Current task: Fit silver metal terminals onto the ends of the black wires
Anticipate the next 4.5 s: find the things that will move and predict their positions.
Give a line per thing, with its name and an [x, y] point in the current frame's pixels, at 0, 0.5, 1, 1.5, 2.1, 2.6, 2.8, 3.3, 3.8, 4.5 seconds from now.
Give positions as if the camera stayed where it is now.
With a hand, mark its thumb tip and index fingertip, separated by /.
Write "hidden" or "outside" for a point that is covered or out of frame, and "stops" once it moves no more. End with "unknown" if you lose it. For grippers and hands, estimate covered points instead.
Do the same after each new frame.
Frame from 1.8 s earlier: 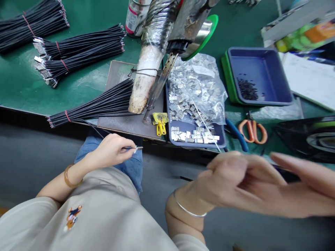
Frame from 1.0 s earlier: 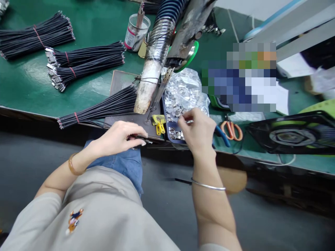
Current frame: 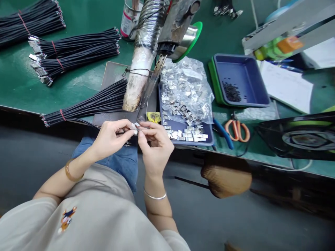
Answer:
thin solder wire: hidden [150, 114] hidden hidden hidden hidden hidden hidden hidden [154, 107]
left hand: [136, 133]/[134, 135] [137, 130]/[133, 133] [136, 126]/[134, 131] [136, 121]/[133, 128] [136, 123]/[136, 128] [136, 125]/[136, 128] [135, 123]/[136, 127] [135, 129]/[134, 131] [134, 127]/[135, 131] [135, 122]/[133, 128]
right hand: [139, 131]/[137, 134] [143, 136]/[142, 137] [139, 132]/[138, 136] [141, 128]/[139, 129] [140, 128]/[139, 131] [140, 125]/[140, 128] [140, 125]/[140, 128] [143, 127]/[143, 129] [143, 130]/[141, 131] [140, 129]/[139, 131]

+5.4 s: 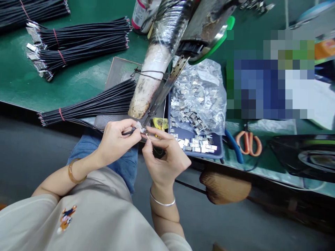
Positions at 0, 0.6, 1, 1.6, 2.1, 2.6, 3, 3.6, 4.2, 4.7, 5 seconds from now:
silver metal terminal: [143, 130] [143, 129] [142, 130] [144, 128] [147, 128] [145, 133] [145, 135] [139, 138] [147, 126] [143, 129] [143, 140]
thin solder wire: [164, 116] [157, 117] [161, 115] [157, 116] [160, 114] [157, 117] [157, 121] [155, 121] stops
left hand: [139, 131]/[138, 136] [138, 130]/[136, 135] [137, 130]/[136, 136] [137, 129]/[137, 132] [138, 129]/[140, 132] [137, 134]/[136, 139] [139, 141]/[139, 143] [141, 142]/[136, 142] [144, 129]/[139, 131] [141, 132]/[138, 134] [138, 141]/[137, 145]
right hand: [146, 139]/[146, 142] [146, 135]/[145, 139] [145, 137]/[144, 142] [146, 134]/[145, 138] [147, 135]/[146, 140] [148, 137]/[147, 141] [153, 142]/[154, 146] [145, 141]/[146, 144] [144, 132]/[144, 136] [145, 139]/[144, 144] [151, 143]/[152, 145]

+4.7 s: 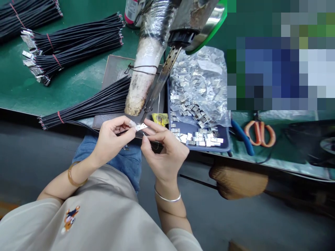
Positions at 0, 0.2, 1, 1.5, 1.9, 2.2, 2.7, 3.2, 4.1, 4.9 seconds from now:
black wire: hidden hidden [93, 124] [88, 124] [88, 130] [90, 129] stops
silver metal terminal: [141, 127] [142, 137] hidden hidden hidden hidden hidden hidden hidden hidden
silver metal terminal: hidden hidden hidden [195, 131] [146, 135] [139, 133] [139, 135] [139, 132] [134, 134] [140, 129]
thin solder wire: [153, 119] [153, 120] hidden hidden [155, 113] [145, 119] [146, 119] [146, 120] [145, 122] [150, 118]
left hand: [140, 130]/[136, 132] [137, 139]/[136, 143] [120, 112]/[122, 115] [122, 122]/[120, 125] [136, 143]/[135, 144] [138, 142]/[136, 141] [137, 140]/[139, 143] [135, 139]/[134, 145] [135, 141]/[133, 144] [138, 133]/[136, 136]
right hand: [143, 136]/[143, 142] [150, 140]/[151, 142] [174, 122]/[178, 125] [193, 136]/[202, 144] [150, 141]/[147, 143] [141, 138]/[139, 139] [142, 140]/[138, 141] [140, 139]/[138, 142] [138, 141]/[135, 142] [142, 138]/[141, 142]

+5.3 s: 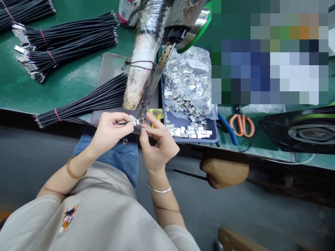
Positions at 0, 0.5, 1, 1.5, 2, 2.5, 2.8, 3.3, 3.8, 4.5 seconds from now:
silver metal terminal: [141, 121] [142, 117] [142, 120] [142, 121] [142, 119] [141, 119] [141, 120] [142, 131] [137, 129] [140, 124]
thin solder wire: [148, 112] [148, 110] [149, 109] [152, 109] [148, 108] [150, 107] [148, 106] [154, 102] [155, 104] [153, 107]
left hand: [136, 124]/[136, 126] [137, 120]/[138, 122] [136, 122]/[138, 124] [135, 124]/[136, 126] [136, 124]/[139, 125] [135, 124]/[139, 126] [136, 124]/[139, 123] [134, 133]/[139, 136] [132, 134]/[130, 139] [135, 126]/[131, 131]
right hand: [141, 131]/[141, 131] [141, 126]/[141, 128] [141, 128]/[142, 131] [156, 129]/[158, 125] [141, 126]/[140, 127] [142, 125]/[141, 128] [141, 124]/[141, 129] [146, 123]/[151, 129] [136, 133]/[137, 135] [145, 131]/[145, 130]

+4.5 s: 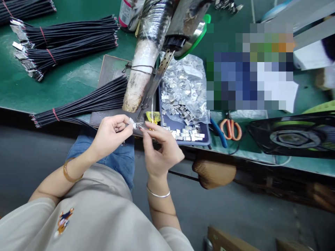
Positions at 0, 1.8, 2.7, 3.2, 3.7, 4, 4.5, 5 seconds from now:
black wire: hidden hidden [81, 120] [89, 126] stops
silver metal terminal: hidden hidden [191, 118] [151, 127] [138, 128] [138, 129] [137, 130] [136, 132]
thin solder wire: [152, 110] [185, 123] [167, 113] [157, 108] hidden hidden hidden hidden
left hand: [134, 128]/[130, 133] [123, 149]/[126, 149] [114, 122]/[116, 124] [136, 133]/[136, 137] [135, 134]/[134, 136] [135, 136]/[134, 140] [134, 136]/[136, 139] [133, 138]/[133, 143]
right hand: [144, 133]/[144, 132] [193, 141]/[195, 130] [189, 120]/[193, 124] [153, 132]/[149, 134] [139, 132]/[138, 135] [141, 135]/[138, 137] [139, 135]/[138, 137] [141, 139]/[138, 142]

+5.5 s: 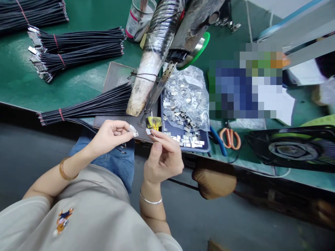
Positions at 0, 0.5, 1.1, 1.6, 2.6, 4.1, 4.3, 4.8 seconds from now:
silver metal terminal: [148, 131] [142, 129] [143, 126] [141, 126] [143, 126] [143, 123] [142, 125] [144, 130]
thin solder wire: [152, 117] [151, 118] [153, 115] [154, 113] [156, 111] hidden hidden hidden
left hand: [140, 137]/[134, 138] [139, 133]/[136, 135] [138, 129]/[138, 133] [139, 127]/[137, 132] [139, 130]/[139, 133] [139, 127]/[139, 130] [138, 130]/[137, 132] [141, 132]/[139, 138]
right hand: [153, 142]/[150, 137] [144, 139]/[144, 140] [143, 137]/[144, 139] [141, 135]/[141, 140] [145, 134]/[145, 139] [142, 129]/[141, 131] [143, 132]/[142, 136] [143, 134]/[141, 137]

